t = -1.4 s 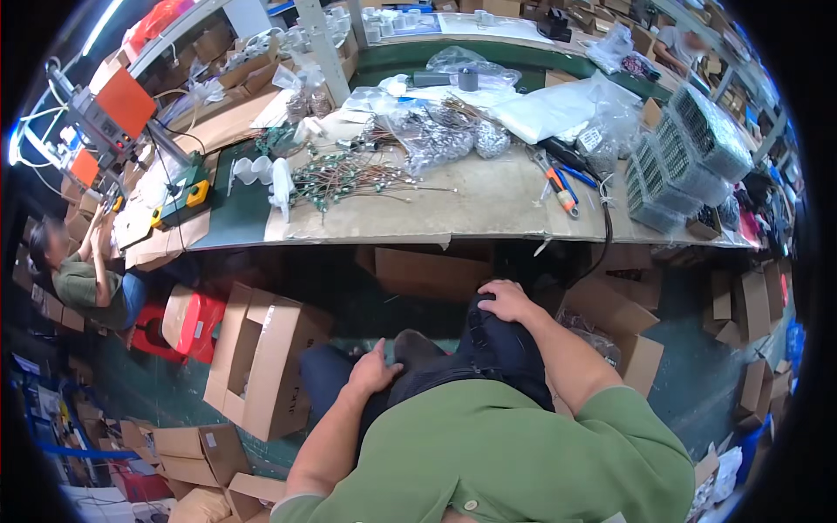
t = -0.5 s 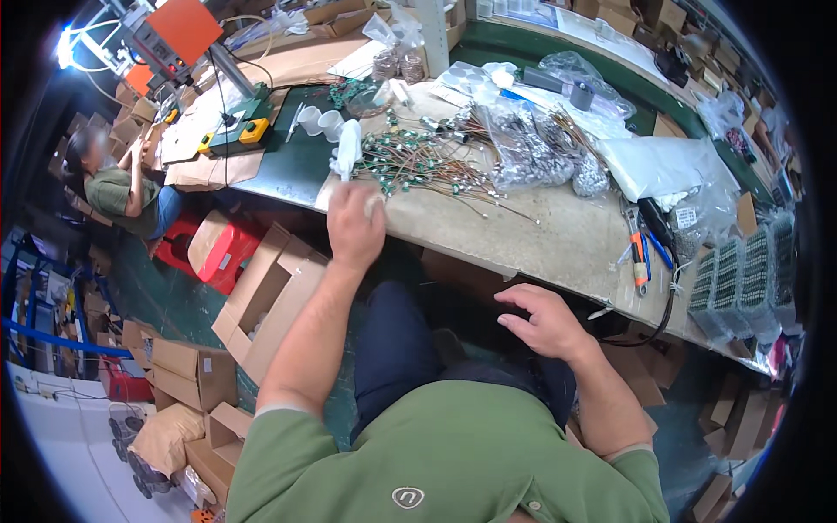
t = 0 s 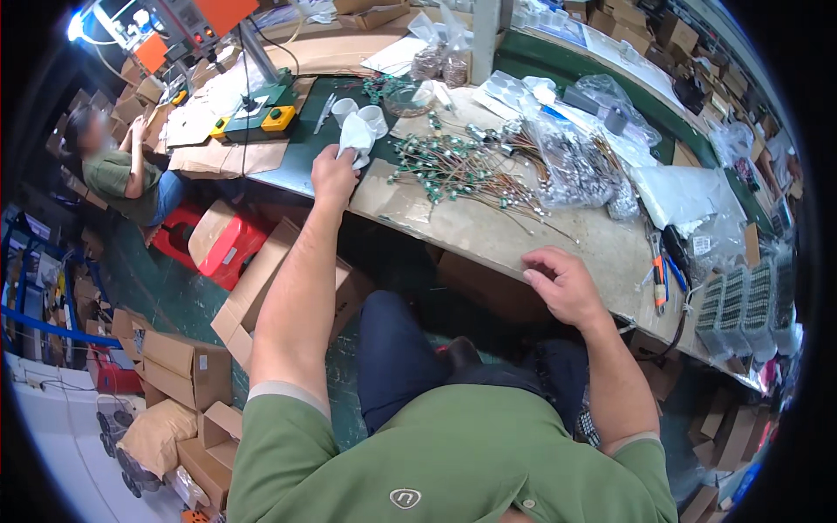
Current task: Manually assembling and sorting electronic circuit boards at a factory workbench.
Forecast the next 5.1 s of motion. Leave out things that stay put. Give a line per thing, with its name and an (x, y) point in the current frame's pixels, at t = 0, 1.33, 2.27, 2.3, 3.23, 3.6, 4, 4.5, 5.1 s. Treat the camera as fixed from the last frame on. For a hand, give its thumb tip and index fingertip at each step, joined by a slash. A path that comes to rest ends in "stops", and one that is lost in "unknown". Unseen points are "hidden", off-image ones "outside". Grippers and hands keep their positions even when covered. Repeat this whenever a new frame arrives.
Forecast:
crumpled white cloth: (356, 136) (324, 123) stops
clear bag of wires with white connectors: (572, 163) (572, 163) (592, 154) (594, 155) (585, 151) stops
small silver metal sleeve: hidden (498, 135) (498, 135) (498, 135) hidden hidden hidden (502, 148) (491, 116)
left hand: (349, 154)/(351, 157) (453, 205)/(460, 164) (450, 197)/(458, 169) stops
right hand: (533, 280)/(527, 267) (534, 247)/(531, 239) (537, 146)/(536, 146) (535, 145)/(533, 145) (496, 132)/(497, 129) (492, 135)/(492, 131) (487, 171)/(487, 167) (491, 150)/(493, 144) (492, 125)/(496, 123)

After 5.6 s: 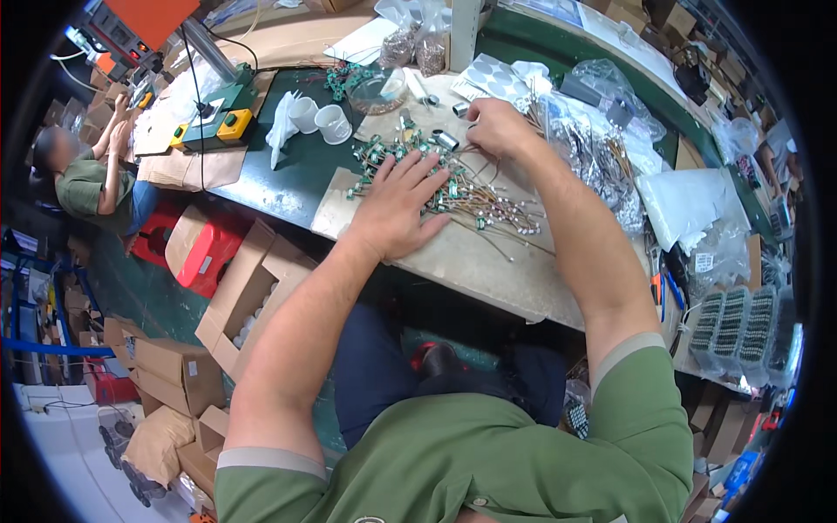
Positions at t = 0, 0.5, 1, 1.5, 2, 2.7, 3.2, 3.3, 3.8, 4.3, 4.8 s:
small green circuit board: hidden hidden hidden hidden hidden (588, 241) (582, 239) (578, 237) (577, 240) (569, 236) (568, 232)
right hand: (478, 135)/(475, 129) (478, 125)/(470, 113) (473, 122)/(473, 120) (440, 118)/(443, 109) (528, 160)/(527, 139) (576, 248)/(584, 234) (573, 245)/(578, 231) (568, 243)/(574, 229) (568, 247)/(572, 233) (563, 246)/(567, 231) (563, 242)/(565, 225)

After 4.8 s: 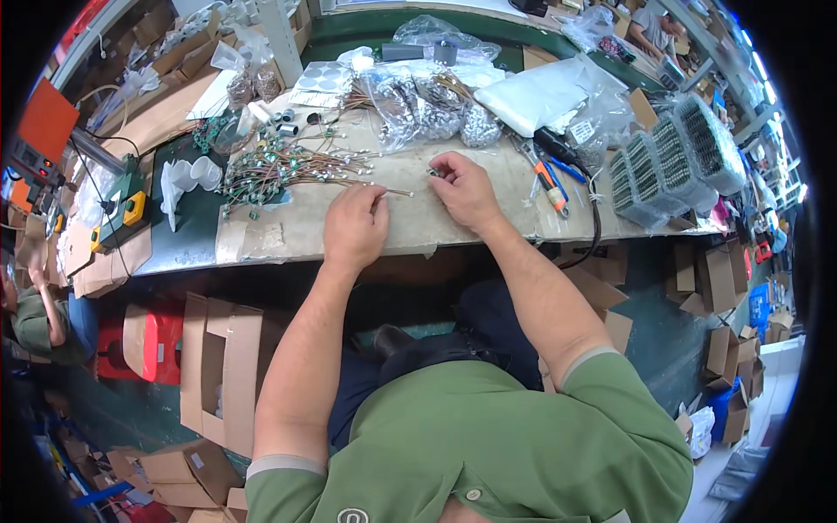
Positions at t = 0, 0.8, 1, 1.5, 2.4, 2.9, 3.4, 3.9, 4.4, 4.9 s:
small green circuit board: (434, 173) (325, 182) (318, 189) (318, 186) (317, 182) (299, 182) (397, 175) (445, 184) stops
thin brown wire with white connectors: hidden hidden hidden hidden (332, 127) (396, 193) (464, 214) (474, 227) stops
left hand: (381, 205)/(381, 197) (328, 191)/(323, 182) (324, 197)/(317, 188) (322, 199)/(316, 186) (322, 193)/(313, 181) (304, 191)/(297, 177) (391, 179)/(387, 166) (441, 193)/(439, 176) stops
right hand: (434, 183)/(430, 169) (347, 167)/(338, 154) (335, 125)/(336, 122) (333, 111)/(335, 113) (333, 111)/(335, 114) (379, 169)/(377, 169) (446, 171)/(446, 170) (459, 183)/(458, 185) stops

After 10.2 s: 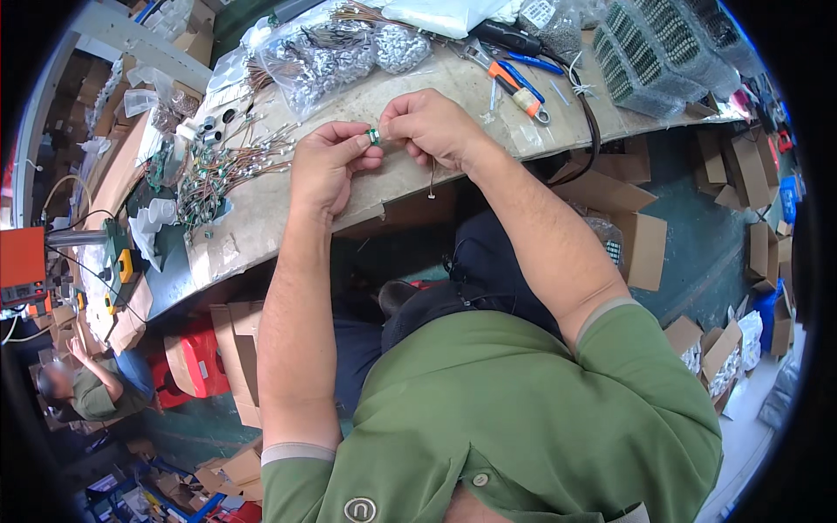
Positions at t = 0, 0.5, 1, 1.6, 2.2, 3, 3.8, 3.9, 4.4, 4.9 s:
small green circuit board: hidden (373, 135) (375, 137) (377, 139) (373, 136) hidden hidden hidden hidden (355, 136)
right hand: (387, 131)/(389, 135) (385, 133)/(388, 138) (386, 133)/(387, 140) (391, 135)/(389, 144) (391, 139)/(388, 145) (373, 130)/(378, 130) (365, 137)/(367, 133) (371, 132)/(373, 129) (364, 128)/(367, 126) (363, 134)/(361, 129)

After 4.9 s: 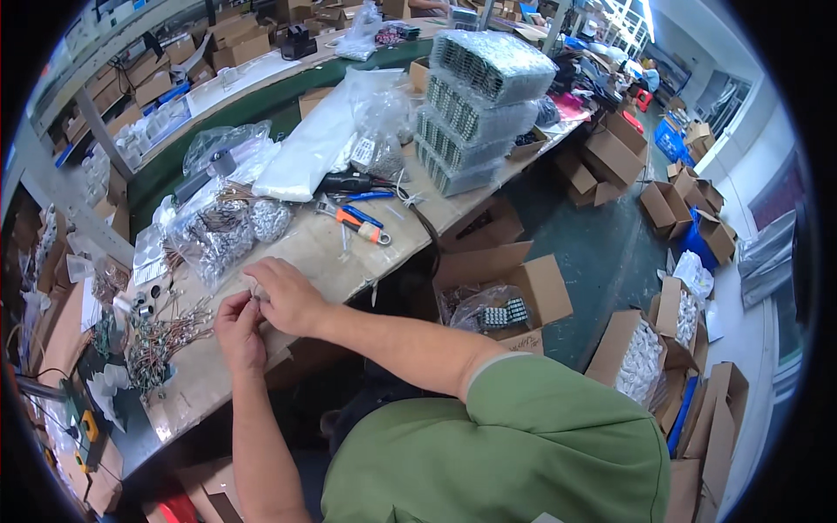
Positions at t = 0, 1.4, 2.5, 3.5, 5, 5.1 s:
small green circuit board: (256, 297) (161, 365) hidden hidden hidden hidden
left hand: (249, 301)/(246, 291) (156, 366)/(156, 363) (214, 303)/(211, 293) (345, 285)/(338, 260) stops
right hand: (261, 295)/(259, 291) (235, 344)/(238, 344) (430, 335)/(429, 341) (428, 339)/(435, 338) (565, 103)/(547, 91) (567, 119)/(549, 107)

